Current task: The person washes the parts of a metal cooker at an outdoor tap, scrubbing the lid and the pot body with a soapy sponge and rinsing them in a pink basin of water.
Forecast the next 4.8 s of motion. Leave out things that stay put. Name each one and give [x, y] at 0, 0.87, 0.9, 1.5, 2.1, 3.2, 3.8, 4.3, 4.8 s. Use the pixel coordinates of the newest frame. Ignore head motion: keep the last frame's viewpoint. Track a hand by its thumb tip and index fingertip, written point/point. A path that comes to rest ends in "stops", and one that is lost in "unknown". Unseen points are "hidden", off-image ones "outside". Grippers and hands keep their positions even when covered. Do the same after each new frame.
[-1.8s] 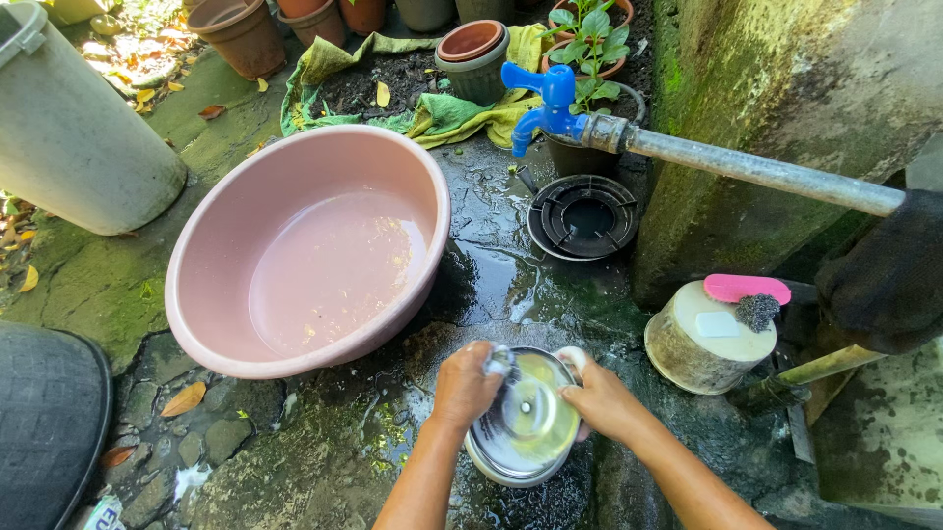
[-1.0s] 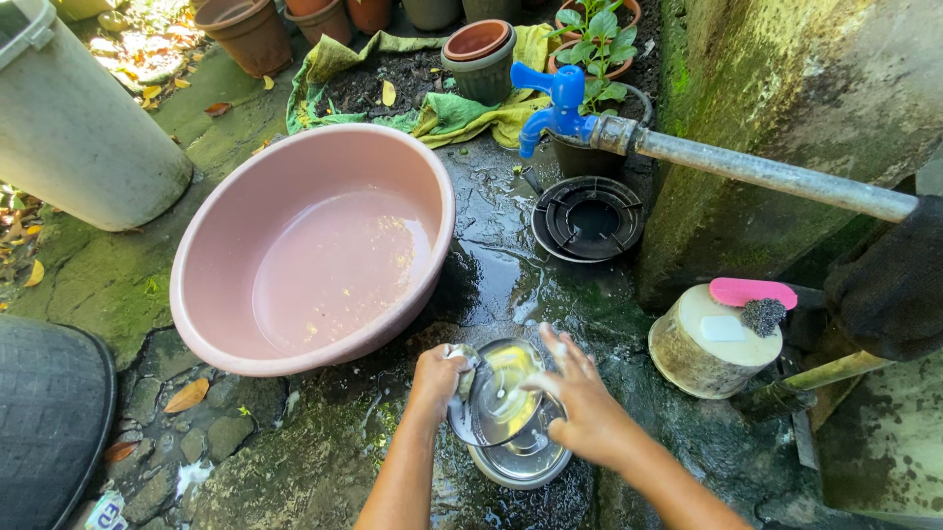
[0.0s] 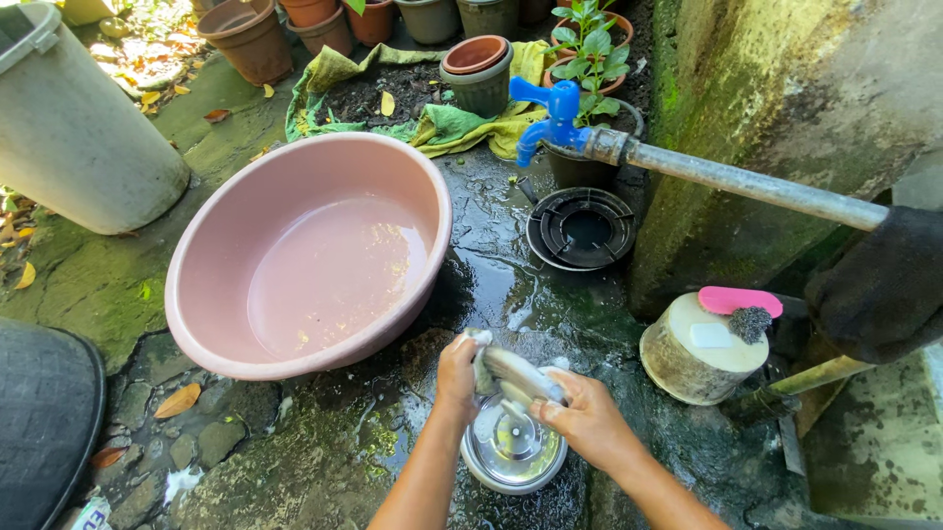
steel lid with white knob: [520, 378] [543, 398] [537, 397] [530, 388] [532, 401] [559, 345] [561, 354] [557, 349] [532, 377]
soapy sponge: [480, 358] [511, 342] [498, 339] [486, 339] [494, 342] [526, 371] [524, 356] [505, 360] [475, 347]
left hand: [482, 333]/[485, 340] [519, 349]/[519, 339] [511, 344]/[512, 336] [493, 337]/[500, 324] [505, 341]/[502, 330] [548, 383]/[537, 367] [534, 359]/[527, 342] [523, 367]/[518, 352] [477, 347]/[485, 335]
right hand: [535, 409]/[522, 390] [541, 404]/[530, 382] [539, 403]/[531, 381] [546, 386]/[542, 363] [537, 406]/[528, 382] [599, 329]/[590, 314] [595, 335]/[588, 322] [596, 335]/[590, 318] [550, 373]/[543, 350]

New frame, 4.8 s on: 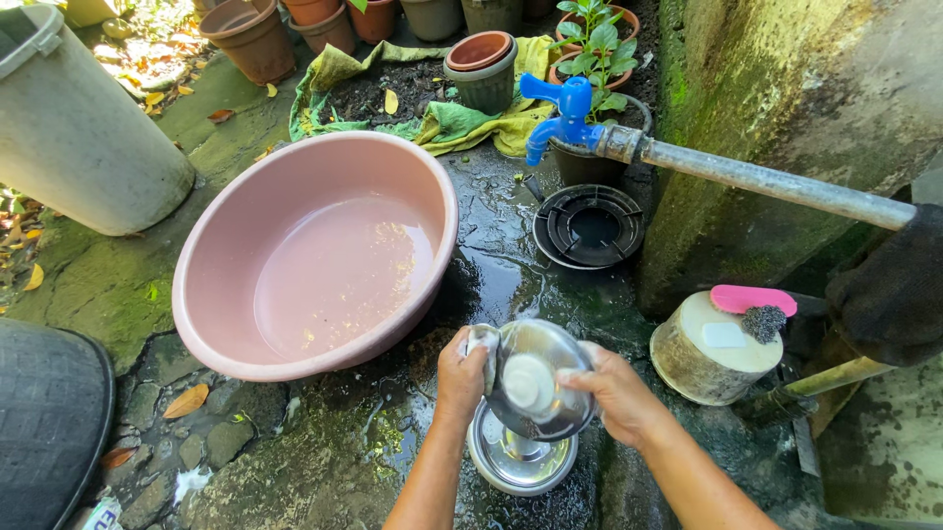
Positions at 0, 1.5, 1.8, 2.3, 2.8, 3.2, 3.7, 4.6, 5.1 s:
steel lid with white knob: [539, 378] [554, 401] [554, 407] [548, 380] [560, 388] [552, 390] [576, 390] [466, 330] [460, 313]
soapy sponge: [482, 347] [522, 348] [529, 351] [506, 346] [534, 342] [493, 348] [509, 349] [402, 342] [449, 367]
pink plastic basin: [315, 255] [315, 255] [315, 255] [315, 255] [315, 255] [315, 255] [315, 255] [309, 257] [325, 283]
left hand: [484, 347]/[492, 335] [528, 355]/[526, 340] [535, 362]/[530, 346] [510, 347]/[506, 327] [536, 354]/[535, 328] [494, 336]/[508, 331] [531, 358]/[525, 350] [398, 353]/[399, 340] [440, 374]/[440, 359]
right hand: [559, 375]/[551, 350] [547, 406]/[539, 384] [547, 408]/[539, 385] [563, 364]/[559, 348] [576, 360]/[569, 347] [581, 338]/[573, 350] [598, 327]/[595, 349] [460, 380]/[468, 367] [464, 349]/[479, 339]

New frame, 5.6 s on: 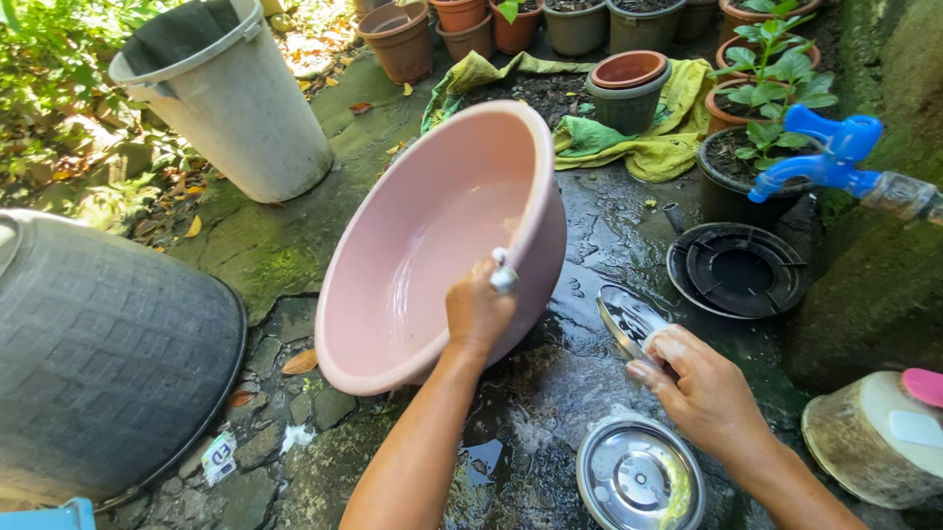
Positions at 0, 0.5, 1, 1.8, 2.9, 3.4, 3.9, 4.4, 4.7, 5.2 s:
steel lid with white knob: [637, 331] [542, 331] [399, 401] [530, 383] [648, 384] [692, 391] [710, 411] [722, 387] [715, 434] [715, 437]
soapy sponge: [502, 274] [320, 256] [255, 293] [366, 281] [576, 398] [670, 363] [691, 351] [635, 376] [638, 363] [671, 362]
pink plastic basin: [442, 247] [359, 247] [299, 243] [401, 248] [466, 316] stops
left hand: [506, 274]/[500, 264] [341, 252]/[312, 223] [277, 282]/[236, 258] [390, 286]/[362, 247] [578, 402]/[574, 366] [693, 399]/[698, 366] [708, 372]/[725, 345] [647, 380]/[635, 352] [651, 355]/[658, 352] [697, 357]/[690, 359]
right hand: [633, 368]/[653, 364] [535, 378]/[543, 363] [420, 471]/[405, 462] [532, 447]/[532, 440] [650, 431]/[646, 412] [669, 405]/[674, 370] [705, 413]/[714, 386] [768, 424]/[777, 392] [738, 447]/[727, 404] [729, 460]/[715, 418]

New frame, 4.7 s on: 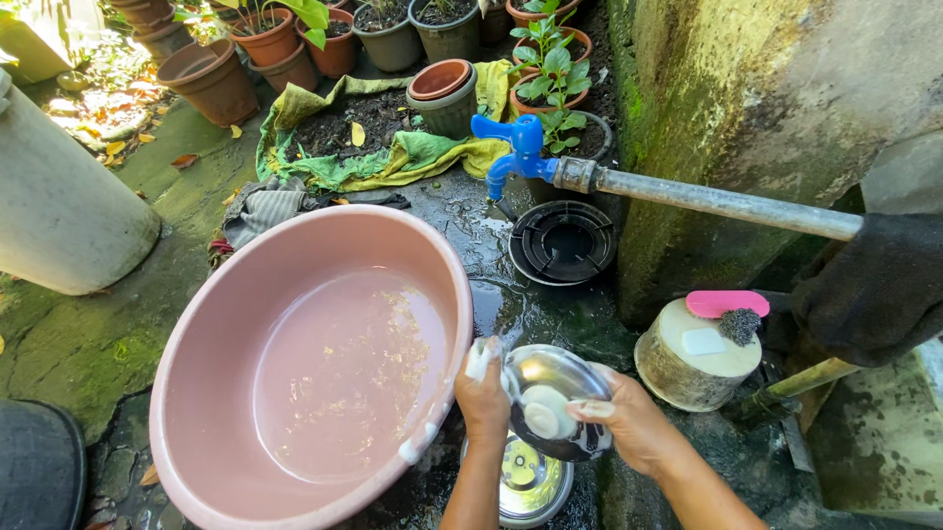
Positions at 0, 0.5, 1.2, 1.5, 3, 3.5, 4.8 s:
steel lid with white knob: [554, 402] [560, 403] [583, 381] [579, 388] [563, 438] [558, 372] [396, 416]
soapy sponge: [488, 359] [509, 350] [519, 384] [530, 356] [545, 363] [495, 358] [352, 421]
left hand: [496, 348]/[502, 344] [526, 340]/[524, 343] [515, 372]/[528, 382] [530, 367]/[545, 339] [554, 386]/[561, 366] [510, 371]/[495, 357] [363, 420]/[346, 418]
right hand: [570, 407]/[560, 372] [573, 419]/[558, 386] [628, 352]/[612, 350] [622, 355]/[605, 337] [573, 375]/[556, 364] [590, 338]/[581, 320] [554, 455]/[563, 450]

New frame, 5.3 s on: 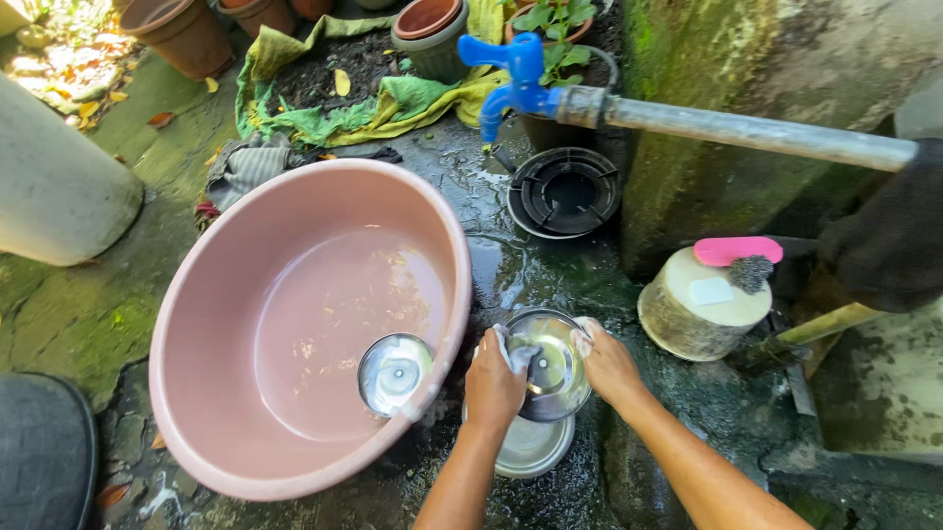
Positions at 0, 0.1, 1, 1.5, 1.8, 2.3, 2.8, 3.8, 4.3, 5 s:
steel lid with white knob: [542, 364] [552, 360] [615, 348] [622, 354] [628, 351] [626, 343] [579, 406] [571, 411] [585, 365] [618, 340]
soapy sponge: [514, 352] [522, 352] [636, 377] [641, 343] [588, 355] [593, 372] [560, 348] [576, 339] [581, 354] [605, 369]
left hand: [522, 359]/[505, 331] [536, 356]/[522, 334] [647, 386]/[644, 366] [654, 361]/[654, 340] [593, 369]/[595, 349] [621, 390]/[607, 371] [576, 355]/[567, 338] [590, 355]/[580, 336] [602, 362]/[589, 348] [630, 398]/[623, 372]
right hand: [574, 330]/[577, 319] [583, 326]/[582, 316] [649, 306]/[637, 298] [658, 299]/[646, 300] [659, 297]/[648, 294] [661, 291]/[644, 285] [603, 364]/[592, 360] [597, 363]/[593, 338] [624, 338]/[617, 327] [661, 313]/[643, 296]

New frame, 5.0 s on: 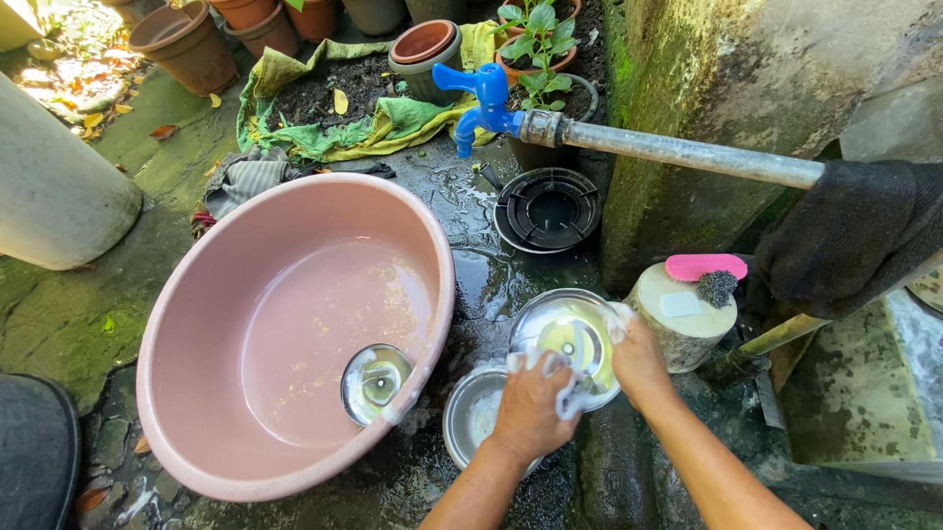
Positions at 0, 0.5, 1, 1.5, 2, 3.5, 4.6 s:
steel lid with white knob: [567, 349] [531, 368] [515, 363] [542, 379] [550, 376] [548, 392] [552, 357]
soapy sponge: [556, 377] [483, 351] [451, 337] [509, 335] [519, 332] [525, 345] [478, 338]
left hand: [579, 404]/[572, 379] [497, 359]/[495, 342] [456, 341]/[465, 333] [520, 342]/[509, 318] [530, 342]/[512, 312] [545, 348]/[530, 332] [495, 353]/[490, 327]
right hand: [611, 325]/[595, 310] [565, 345]/[568, 311] [547, 399]/[542, 381] [547, 405]/[528, 365] [549, 398]/[535, 362] [551, 414]/[527, 378] [578, 366]/[570, 337]

